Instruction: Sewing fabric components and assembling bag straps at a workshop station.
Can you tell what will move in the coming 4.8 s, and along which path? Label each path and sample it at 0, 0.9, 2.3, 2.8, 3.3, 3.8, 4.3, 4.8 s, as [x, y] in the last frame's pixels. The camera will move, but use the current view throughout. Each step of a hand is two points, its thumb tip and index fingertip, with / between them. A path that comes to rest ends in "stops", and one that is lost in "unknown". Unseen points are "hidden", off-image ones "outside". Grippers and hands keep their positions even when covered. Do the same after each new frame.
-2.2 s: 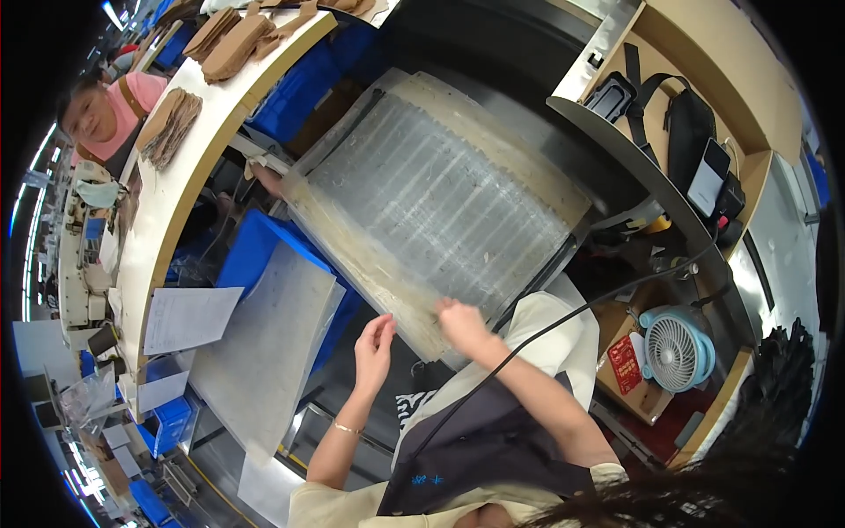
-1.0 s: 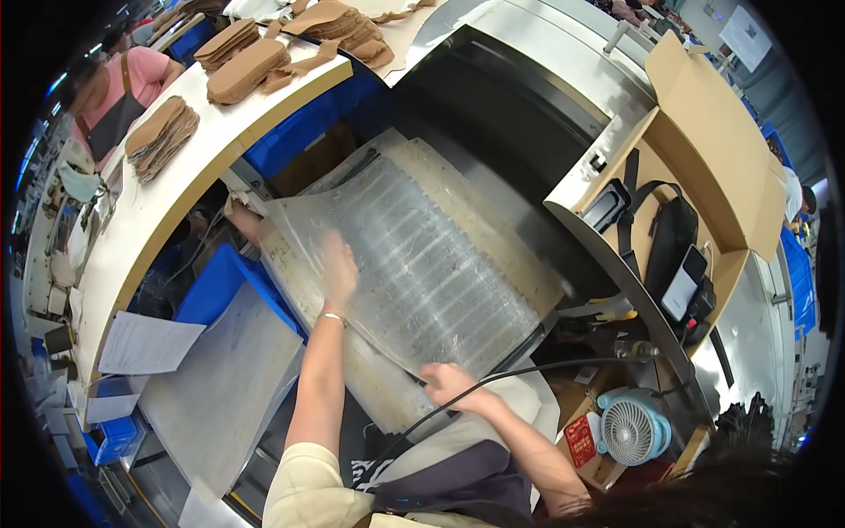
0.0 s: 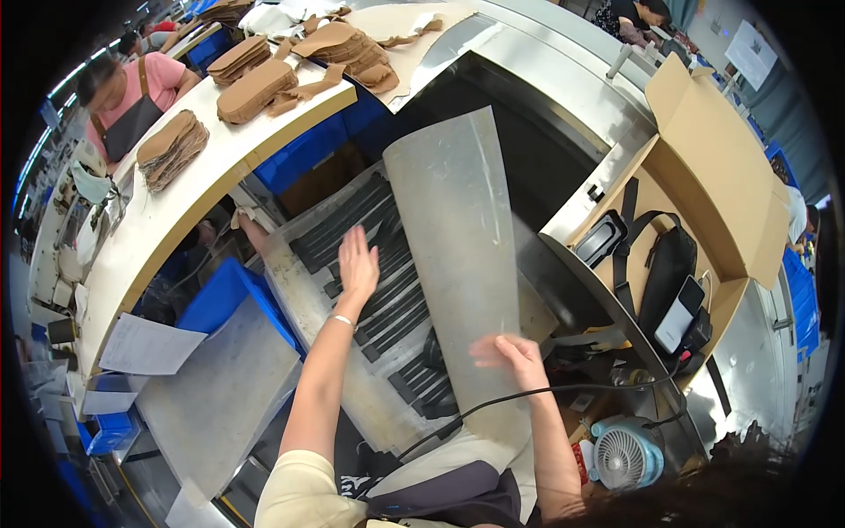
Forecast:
translucent plastic sheet: [459, 257] [538, 244] [573, 254] [411, 340] [258, 423] [219, 407] [223, 402] [223, 402]
left hand: [375, 249]/[359, 228] [409, 271]/[400, 251] [365, 360]/[366, 339] [377, 389]/[346, 332] [255, 480]/[224, 460] [224, 480]/[209, 476] [360, 419]/[363, 418] [481, 352]/[476, 344]
right hand: [498, 339]/[480, 340] [547, 316]/[524, 300] [571, 321]/[566, 286] [418, 425]/[425, 389] [413, 426]/[418, 382] [413, 445]/[404, 434] [490, 408]/[481, 399] [488, 376]/[490, 362]

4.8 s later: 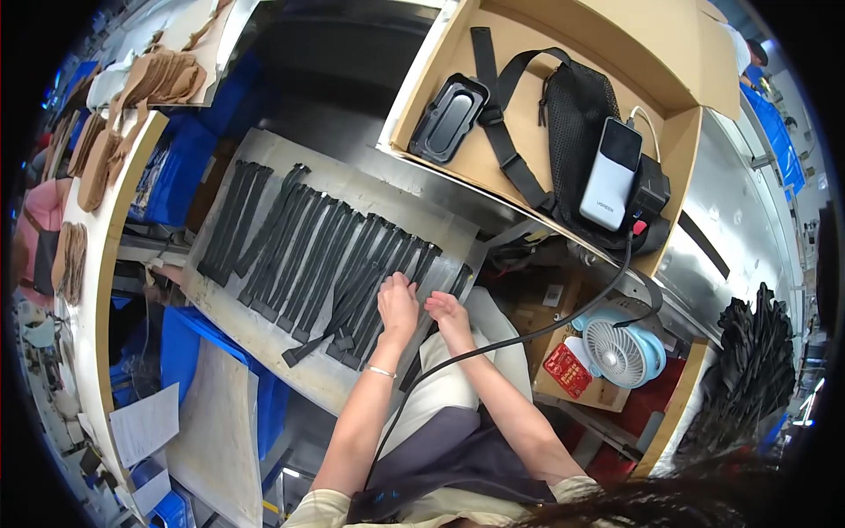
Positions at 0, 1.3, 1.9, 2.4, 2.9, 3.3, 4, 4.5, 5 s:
bundle of black zipper strips: hidden [413, 352] [387, 346] [453, 334] [440, 326] [433, 335] [392, 335] [426, 310] [390, 324]
left hand: [410, 288]/[400, 283] [360, 306]/[351, 299] [375, 371]/[358, 358] [399, 273]/[392, 265] [397, 320]/[383, 309] [371, 285]/[369, 281] [382, 351]/[377, 337] [360, 251]/[352, 251] [374, 348]/[369, 345]
right hand: [430, 309]/[428, 294] [408, 330]/[386, 336] [381, 342]/[363, 341] [441, 334]/[410, 325] [426, 303]/[412, 310] [425, 321]/[409, 346] [379, 330]/[367, 332] [418, 297]/[406, 329] [374, 318]/[360, 325]

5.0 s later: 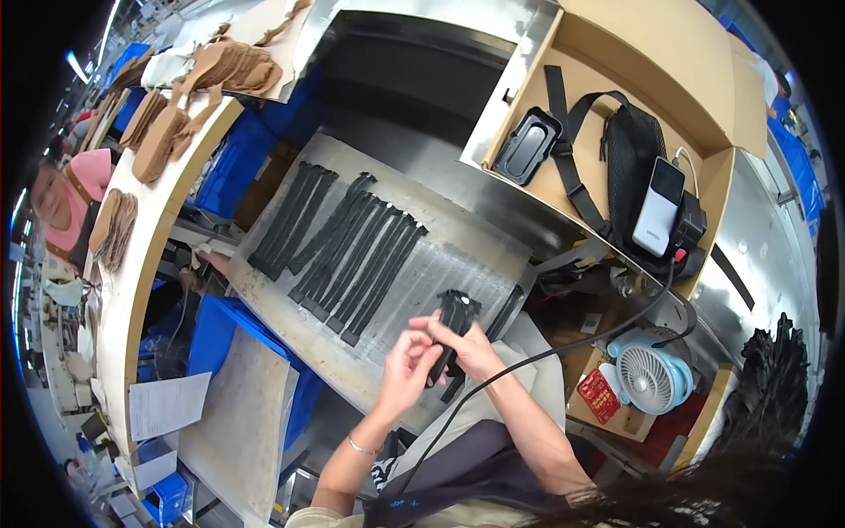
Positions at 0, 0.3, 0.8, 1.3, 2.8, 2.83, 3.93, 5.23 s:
bundle of black zipper strips: [452, 327] [485, 340] [471, 319] [454, 329] [447, 340] [452, 339] [439, 335] [449, 329]
left hand: [433, 349]/[428, 347] [404, 308]/[410, 312] [402, 265]/[395, 264] [416, 360]/[421, 359] [424, 332]/[429, 315] [427, 329]/[432, 320] [406, 354]/[404, 324] [355, 241]/[342, 236]
right hand: [440, 320]/[422, 326] [491, 317]/[460, 345] [461, 289]/[442, 294] [449, 315]/[428, 320] [438, 345]/[423, 356] [443, 346]/[426, 357] [431, 345]/[404, 314] [431, 325]/[409, 339]

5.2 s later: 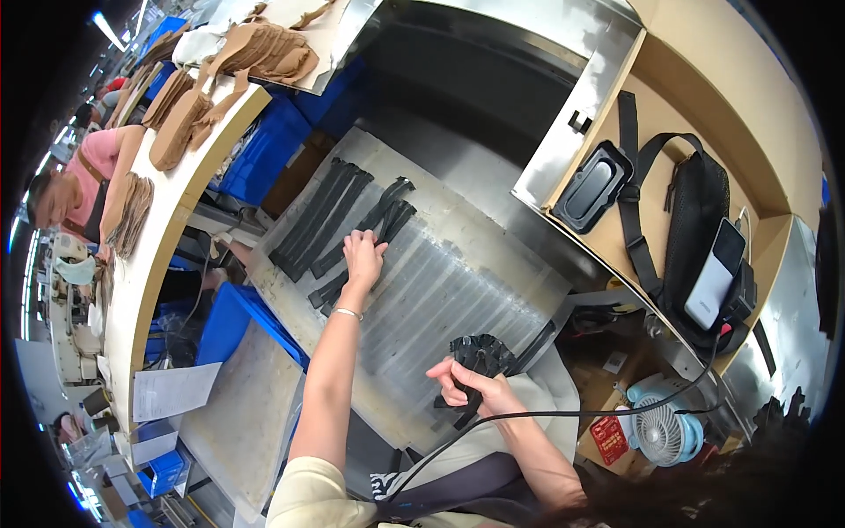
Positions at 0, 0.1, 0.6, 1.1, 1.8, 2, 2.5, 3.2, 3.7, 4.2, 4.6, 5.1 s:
bundle of black zipper strips: [475, 370] [474, 364] [481, 365] [487, 366] [441, 390] [456, 394] [453, 393] [479, 370] [428, 368] [450, 373] [470, 351] [466, 354]
black zipper strip: [367, 222] [367, 222] [367, 222] [367, 222] [367, 222] [367, 222] [367, 222] [357, 228] [403, 381] hidden hidden hidden
left hand: [384, 248]/[371, 242] [381, 247]/[368, 239] [380, 228]/[376, 243] [379, 269]/[383, 273] [405, 402]/[407, 381] [312, 391]/[320, 376] [419, 408]/[428, 400] [376, 212]/[367, 210] [400, 384]/[404, 368] [335, 227]/[336, 227] [349, 211]/[338, 209] [355, 255]/[355, 254]

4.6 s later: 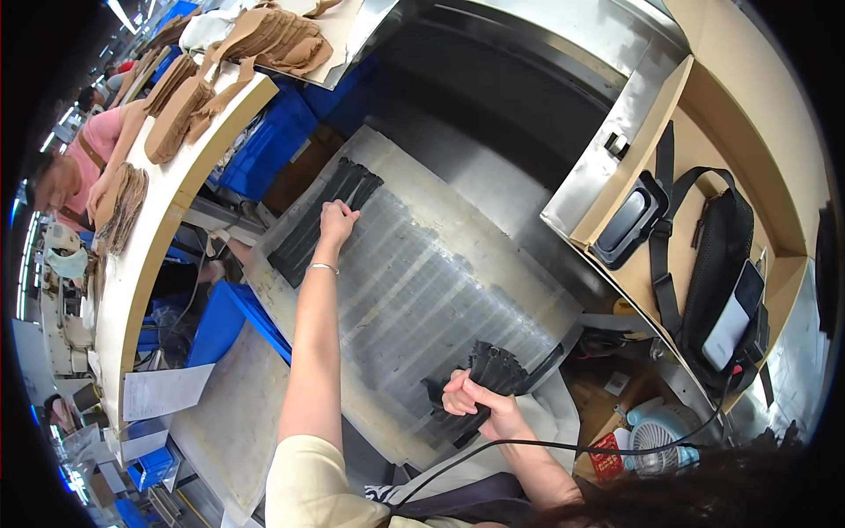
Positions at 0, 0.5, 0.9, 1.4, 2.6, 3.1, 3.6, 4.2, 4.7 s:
bundle of black zipper strips: [483, 380] [476, 380] [422, 386] [392, 378] [442, 411] [450, 409] [444, 411] [444, 412] [471, 420]
left hand: [357, 214]/[345, 211] [362, 265]/[363, 263] [365, 374]/[364, 339] [322, 350]/[320, 338] [423, 435]/[411, 375] [422, 420]/[394, 371] [390, 391]/[401, 394] [393, 404]/[410, 391] [284, 442]/[288, 435]
right hand: [469, 383]/[447, 390] [473, 351]/[452, 363] [430, 341]/[397, 367] [362, 357]/[351, 361] [419, 424]/[415, 406] [446, 399]/[437, 386] [434, 414]/[429, 396] [423, 416]/[423, 394] [457, 411]/[438, 402]

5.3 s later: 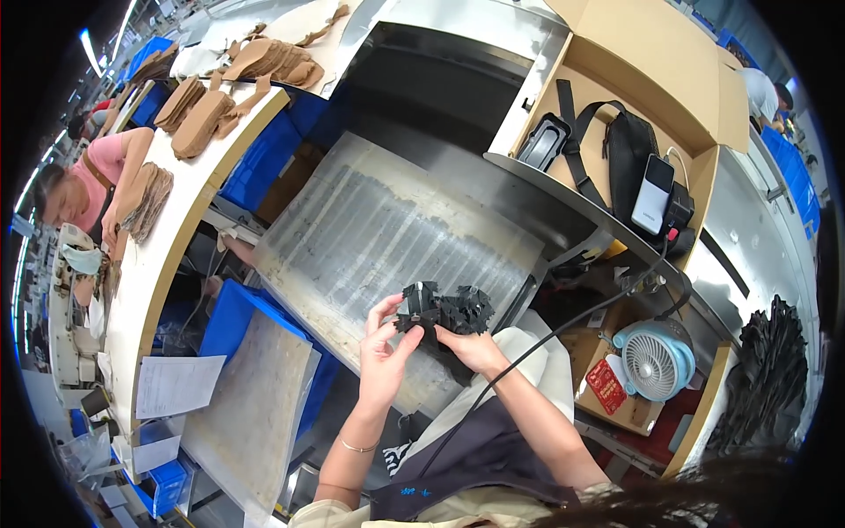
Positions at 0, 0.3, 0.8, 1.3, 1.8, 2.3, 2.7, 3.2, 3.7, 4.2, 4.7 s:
bundle of black zipper strips: [449, 317] [452, 319] [446, 321] [438, 323] [435, 331] [437, 341] [434, 347] [424, 343] [434, 340] [401, 335] [404, 349]
left hand: [418, 327]/[420, 318] [395, 342]/[391, 330] [425, 380]/[410, 339] [427, 342]/[396, 305] [422, 342]/[396, 301] [404, 321]/[404, 301] [374, 299]/[379, 310] [366, 358]/[400, 343] [447, 362]/[459, 361] [413, 342]/[432, 336] [406, 326]/[416, 313]
right hand: [430, 322]/[427, 314] [437, 314]/[420, 314] [428, 309]/[403, 311] [456, 302]/[408, 311] [415, 361]/[402, 331] [421, 365]/[399, 352] [416, 374]/[393, 363] [407, 360]/[382, 348] [418, 339]/[406, 313] [442, 386]/[411, 362] [417, 387]/[404, 381]

